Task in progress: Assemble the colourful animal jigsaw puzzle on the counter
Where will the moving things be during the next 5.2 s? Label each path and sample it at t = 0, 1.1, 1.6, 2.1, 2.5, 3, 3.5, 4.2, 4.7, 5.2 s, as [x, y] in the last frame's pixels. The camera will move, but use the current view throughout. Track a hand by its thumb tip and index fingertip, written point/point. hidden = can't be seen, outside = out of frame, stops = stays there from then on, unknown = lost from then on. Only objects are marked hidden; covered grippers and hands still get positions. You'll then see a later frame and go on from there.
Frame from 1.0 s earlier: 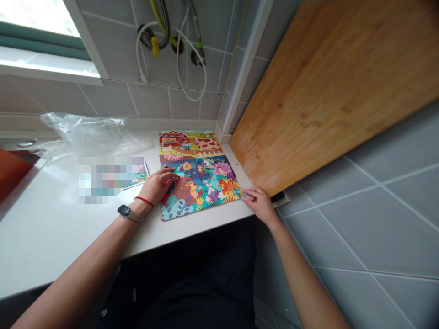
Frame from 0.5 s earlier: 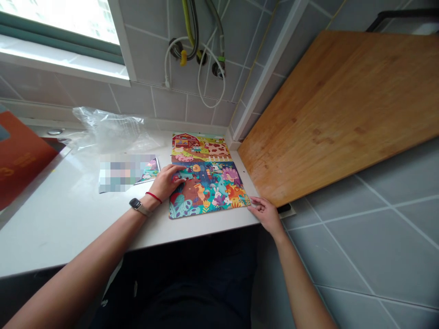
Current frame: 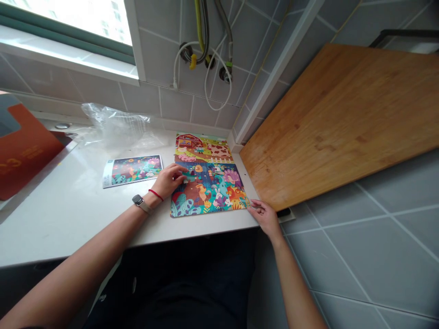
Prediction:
left hand: [186, 175]/[187, 173] [186, 175]/[186, 175] [183, 173]/[185, 172] [187, 178]/[190, 175] [215, 178]/[220, 168] [221, 177]/[227, 170] [228, 190]/[229, 182] [234, 198]/[240, 190] [240, 206]/[245, 198] [239, 208]/[243, 206]
right hand: [248, 207]/[250, 201] [249, 205]/[250, 201] [241, 207]/[245, 199] [243, 205]/[245, 199] [246, 204]/[246, 199] [250, 205]/[246, 200] [246, 209]/[243, 198] stops

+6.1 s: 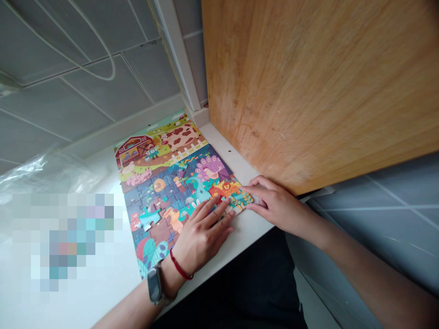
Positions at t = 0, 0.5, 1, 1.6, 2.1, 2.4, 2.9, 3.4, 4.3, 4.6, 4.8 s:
left hand: [228, 228]/[237, 214] [226, 226]/[235, 215] [224, 225]/[234, 214] [224, 223]/[239, 211] [225, 223]/[238, 212] [225, 224]/[238, 213] [226, 223]/[238, 213] [225, 222]/[238, 212] [180, 200]/[182, 184] [153, 172]/[149, 159] [173, 180]/[171, 160]
right hand: [247, 203]/[235, 189] [247, 202]/[235, 190] [245, 208]/[234, 189] [246, 206]/[234, 190] [247, 205]/[234, 195] [248, 205]/[235, 198] [248, 204]/[237, 190] [249, 203]/[242, 198] [245, 194]/[243, 192] [245, 195]/[243, 194] [245, 196]/[243, 196]

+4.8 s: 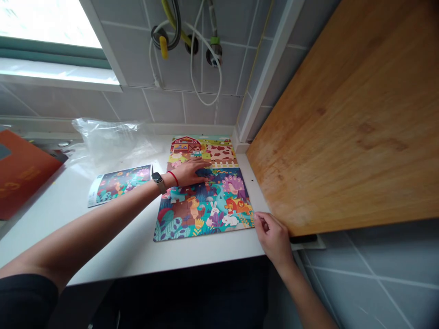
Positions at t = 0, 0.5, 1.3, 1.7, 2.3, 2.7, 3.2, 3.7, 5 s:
orange and dark jigsaw piece: [244, 207] [244, 207] [246, 208] [247, 209] [251, 207] [244, 198] [243, 198] [242, 198] hidden
left hand: [207, 179]/[210, 166] [211, 177]/[218, 170] [236, 208]/[250, 202] [243, 215]/[254, 208] [181, 209]/[189, 207] [168, 211]/[176, 203] [169, 208]/[178, 202] [169, 208]/[176, 203] [179, 206]/[182, 192]
right hand: [256, 216]/[253, 217] [256, 217]/[252, 217] [253, 222]/[250, 213] [250, 225]/[245, 222] [253, 217]/[248, 209] [252, 211]/[244, 204] [253, 214]/[240, 206] [255, 213]/[241, 204] [249, 227]/[247, 208]

